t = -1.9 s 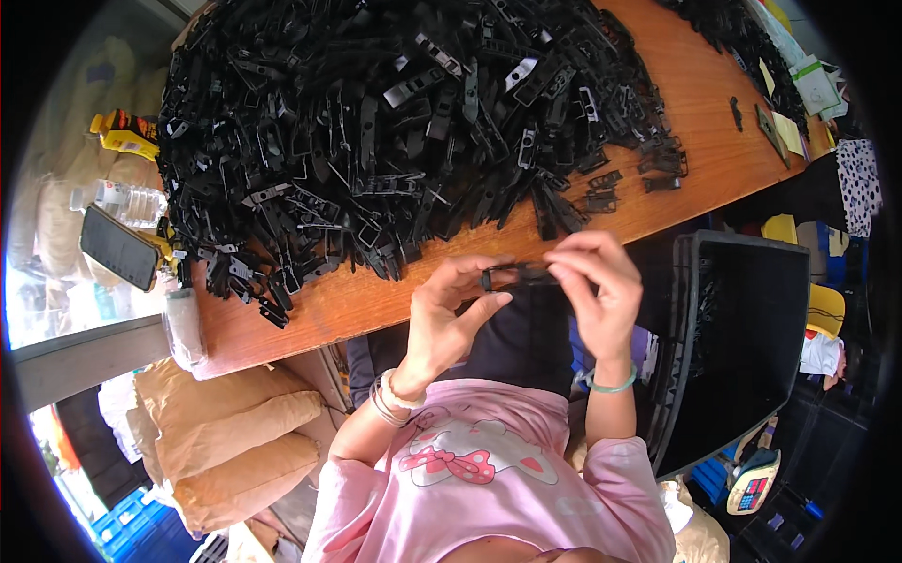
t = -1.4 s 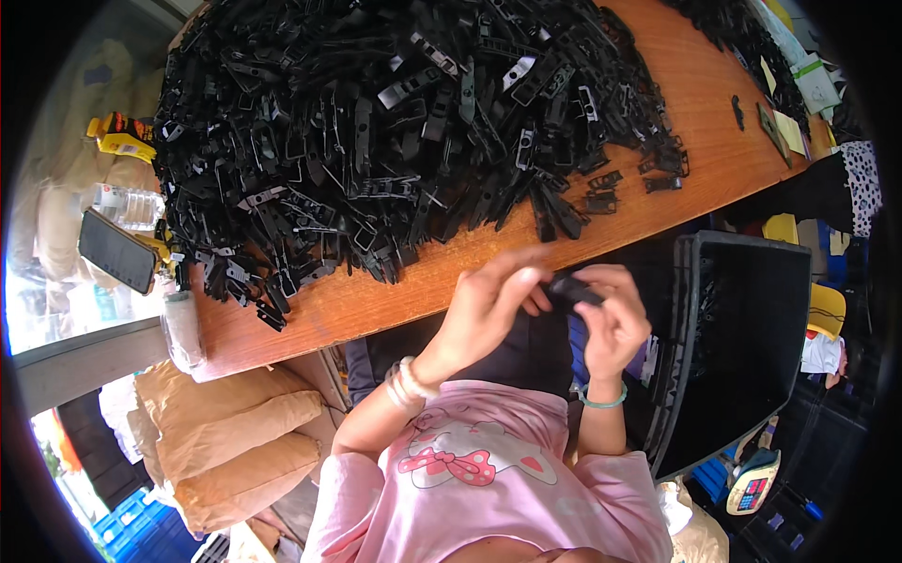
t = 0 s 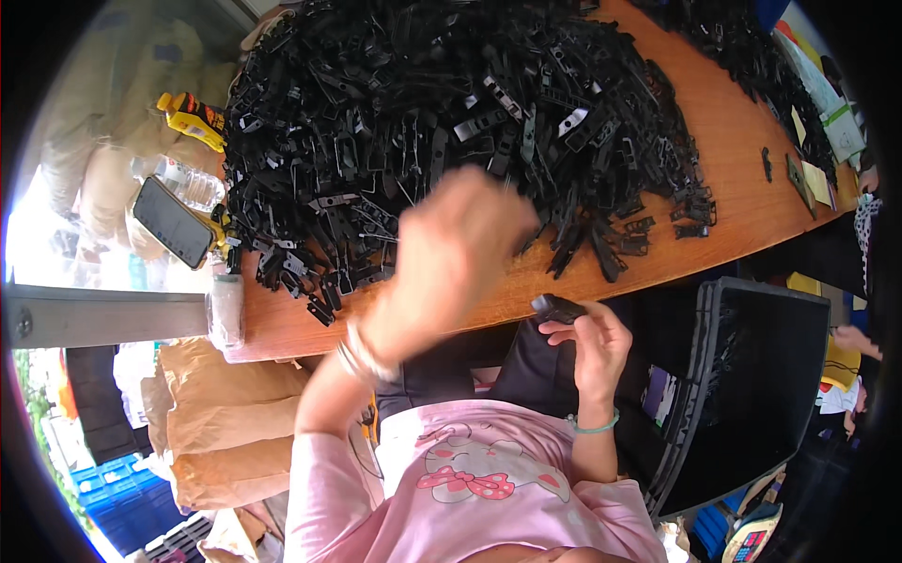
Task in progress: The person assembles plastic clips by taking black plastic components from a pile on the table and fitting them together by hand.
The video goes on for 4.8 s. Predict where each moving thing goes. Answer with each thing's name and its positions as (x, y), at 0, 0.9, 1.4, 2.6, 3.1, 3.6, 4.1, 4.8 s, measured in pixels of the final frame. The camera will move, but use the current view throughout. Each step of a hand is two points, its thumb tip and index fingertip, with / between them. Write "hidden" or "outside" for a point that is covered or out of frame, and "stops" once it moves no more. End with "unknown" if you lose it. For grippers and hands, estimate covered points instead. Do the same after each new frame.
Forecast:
black plastic clip: (558, 308) (527, 324) (538, 340) hidden hidden hidden hidden hidden
black plastic clip lever: hidden outside (531, 315) hidden hidden hidden hidden hidden
black plastic clip: (320, 311) (320, 311) (320, 311) (291, 323) (482, 333) (515, 325) (512, 322) (588, 296)
black plastic clip frame: (631, 245) (631, 245) (631, 245) (631, 245) (633, 245) (528, 322) hidden hidden
left hand: (513, 223)/(511, 214) outside (516, 361)/(525, 312) (295, 330)/(294, 322) (478, 338)/(480, 314) (517, 345)/(518, 312) (518, 332)/(522, 309) (534, 285)/(528, 276)
right hand: (574, 315)/(564, 300) (551, 323)/(542, 312) (543, 348)/(554, 325) (594, 304)/(591, 296) (629, 253)/(641, 237) (529, 332)/(545, 314) (535, 344)/(538, 328) (604, 305)/(593, 303)

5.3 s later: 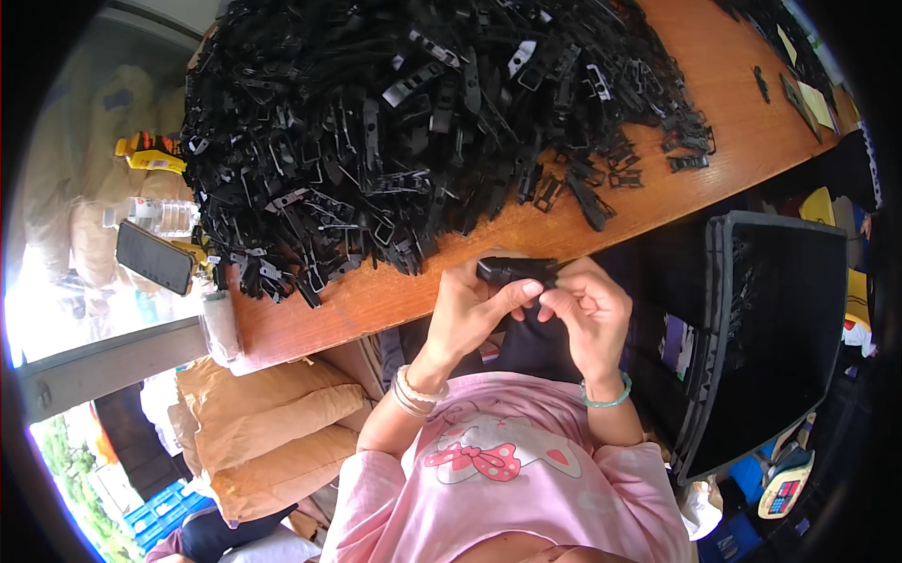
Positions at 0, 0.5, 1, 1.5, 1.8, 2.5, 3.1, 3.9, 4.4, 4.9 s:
black plastic clip: (516, 270) (542, 270) (521, 255) (523, 241) (528, 292) (489, 319) hidden hidden hidden hidden
black plastic clip lever: hidden hidden (541, 61) (511, 117) (488, 167) hidden hidden hidden hidden hidden
black plastic clip: hidden hidden hidden hidden hidden hidden (320, 271) (516, 319) (525, 323) (545, 330)
left hand: (532, 292)/(527, 276) (517, 234)/(512, 218) (517, 116)/(515, 107) (503, 87)/(497, 88) (505, 234)/(514, 202) (493, 341)/(490, 293) (303, 294)/(301, 297) (492, 337)/(509, 304) (503, 320)/(523, 318) (528, 317)/(551, 320)
right hand: (544, 289)/(551, 288) (558, 274)/(550, 262) (537, 268)/(535, 259) (538, 252)/(536, 239) (550, 286)/(549, 262) (511, 316)/(510, 287) (542, 285)/(539, 278) (544, 326)/(539, 322) (551, 327)/(540, 315) (565, 319)/(560, 310)

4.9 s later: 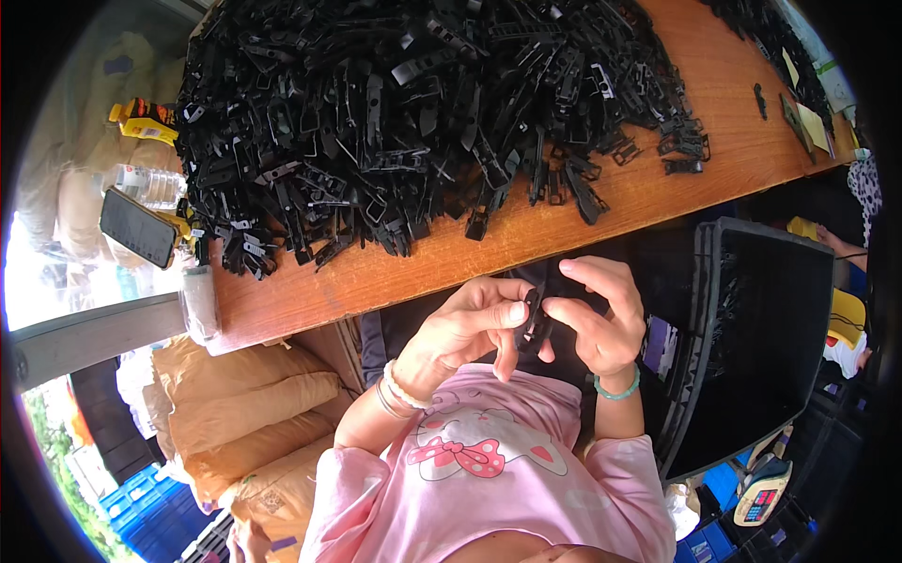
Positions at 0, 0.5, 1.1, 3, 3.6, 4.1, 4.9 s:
black plastic clip: (533, 318) (635, 267) (585, 220) (582, 260) (541, 252) (528, 289) hidden
black plastic clip lever: hidden hidden hidden hidden (557, 182) (522, 262) hidden
left hand: (518, 302)/(540, 309) (590, 254)/(572, 246) (537, 215)/(528, 218) (557, 241)/(549, 242) (531, 198)/(546, 178) (521, 308)/(513, 248) (304, 278)/(305, 269)
right hand: (554, 308)/(551, 297) (629, 284)/(629, 272) (599, 236)/(598, 225) (585, 272)/(584, 257) (556, 260)/(557, 248) (542, 296)/(554, 276) (497, 306)/(487, 287)

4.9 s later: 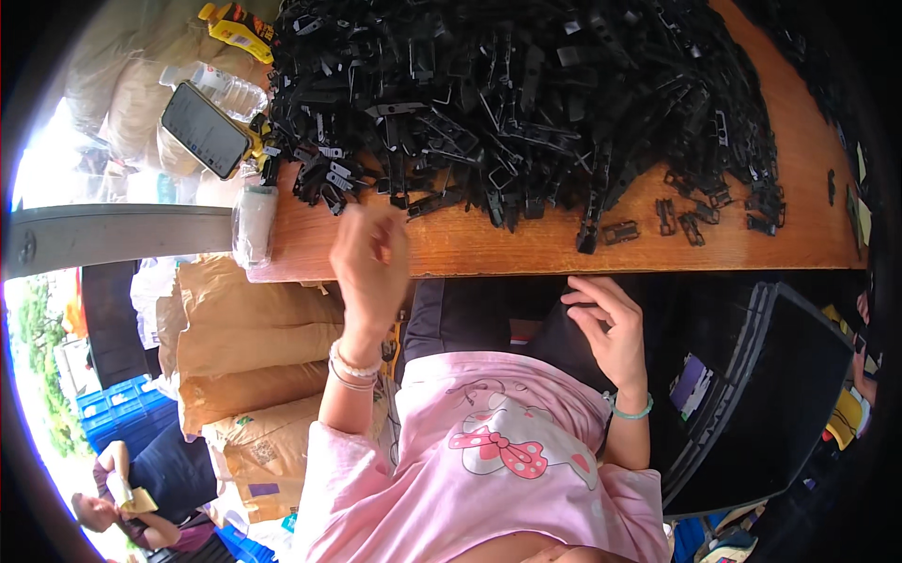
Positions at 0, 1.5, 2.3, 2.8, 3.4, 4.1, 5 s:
black plastic clip: hidden (596, 289) (616, 274) (593, 279) (625, 265) (633, 275) (577, 317)
black plastic clip lever: (589, 225) (589, 225) (611, 255) hidden hidden hidden hidden
left hand: (390, 223)/(396, 215) (576, 305)/(573, 240) (581, 253)/(584, 247) (614, 294)/(605, 287) (632, 96)/(635, 88) (654, 203)/(689, 163) (566, 344)/(576, 299)
right hand: (573, 306)/(569, 285) (592, 304)/(599, 290) (636, 284)/(629, 273) (609, 296)/(618, 281) (642, 282)/(642, 260) (644, 288)/(655, 264) (589, 321)/(594, 295)

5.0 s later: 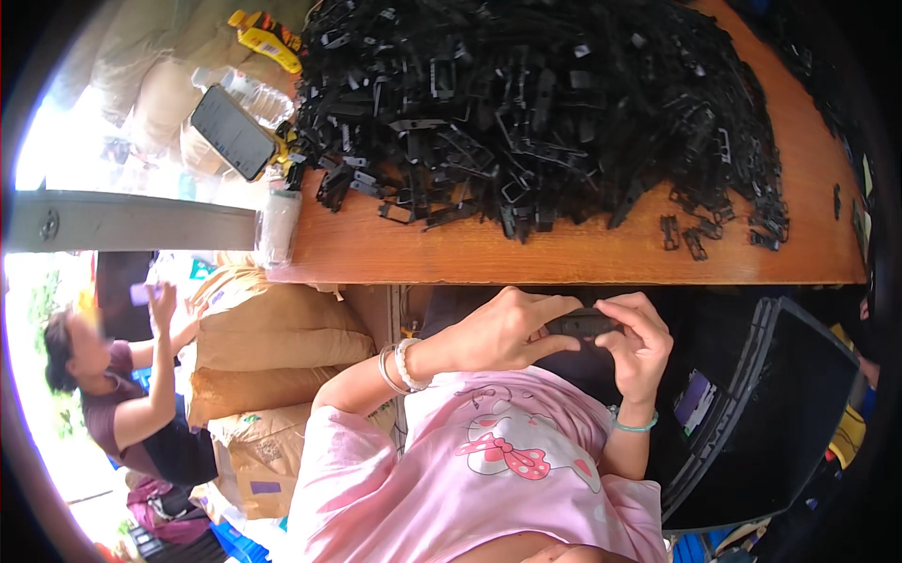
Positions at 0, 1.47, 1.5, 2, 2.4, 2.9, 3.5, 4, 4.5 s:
black plastic clip: hidden (619, 292) (630, 290) (575, 262) (575, 273) (566, 289) (607, 252) (609, 250) (593, 294)
black plastic clip lever: hidden hidden hidden (551, 180) (571, 261) hidden hidden hidden hidden
black plastic clip lever: hidden hidden hidden hidden hidden hidden hidden (643, 17) (592, 254)
left hand: (570, 351)/(580, 308) (551, 243)/(551, 213) (537, 217)/(539, 194) (522, 188)/(522, 176) (546, 256)/(551, 268) (583, 310)/(577, 297) (651, 78)/(649, 67) (658, 20)/(647, 16) (583, 264)/(598, 240)
right hand: (592, 330)/(597, 305) (620, 307)/(623, 298) (632, 305)/(629, 296) (593, 275)/(591, 273) (590, 283)/(596, 282) (584, 305)/(588, 287) (622, 263)/(620, 257) (618, 265)/(619, 258) (607, 301)/(613, 288)

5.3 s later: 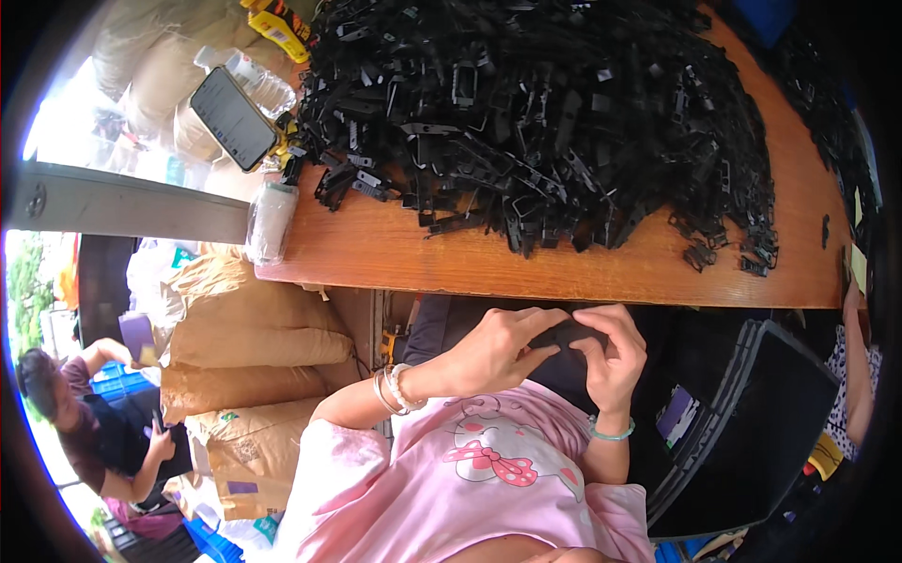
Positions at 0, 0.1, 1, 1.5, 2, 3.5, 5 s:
black plastic clip: hidden hidden hidden (343, 162) (498, 274) (625, 289) (570, 301)
left hand: (546, 351)/(564, 307) (542, 357)/(555, 316) (367, 187)/(366, 169) (359, 172)/(344, 177) (511, 302)/(507, 253) (583, 126)/(595, 110) (543, 288)/(550, 266)
right hand: (570, 334)/(580, 306) (565, 337)/(572, 315) (548, 325)/(543, 316) (611, 308)/(604, 298) (692, 267)/(702, 260) (630, 300)/(626, 292) (591, 309)/(588, 311)

